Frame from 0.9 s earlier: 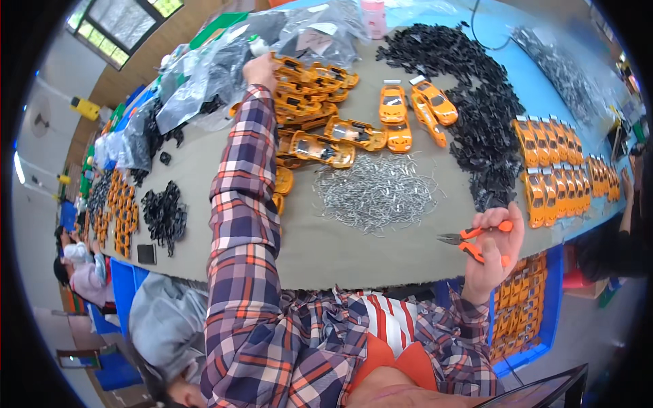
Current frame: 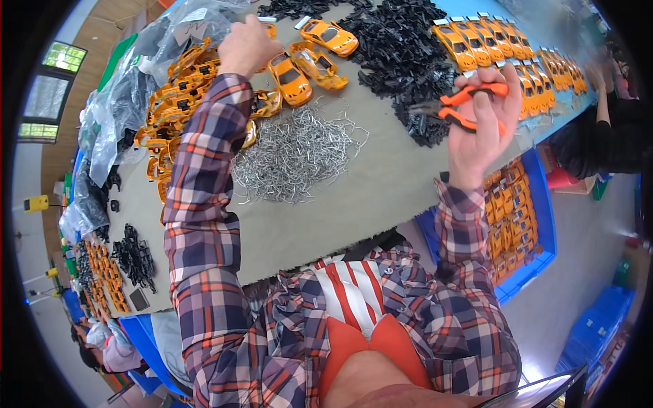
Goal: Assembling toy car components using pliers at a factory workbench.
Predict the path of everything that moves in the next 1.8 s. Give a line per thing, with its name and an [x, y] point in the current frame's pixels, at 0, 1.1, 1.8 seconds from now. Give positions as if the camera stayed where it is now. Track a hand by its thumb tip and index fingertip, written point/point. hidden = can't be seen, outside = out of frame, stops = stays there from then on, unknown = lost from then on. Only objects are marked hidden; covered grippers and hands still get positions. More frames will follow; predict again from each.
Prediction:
orange-handled pliers: [451, 108] [406, 98] [374, 95]
orange toy car body with white spoiler: [269, 39] [260, 208] [264, 209]
left hand: [274, 42]/[248, 28] [236, 189]/[265, 175] [244, 194]/[270, 177]
right hand: [481, 95]/[508, 65] [430, 64]/[428, 30] [373, 65]/[340, 39]

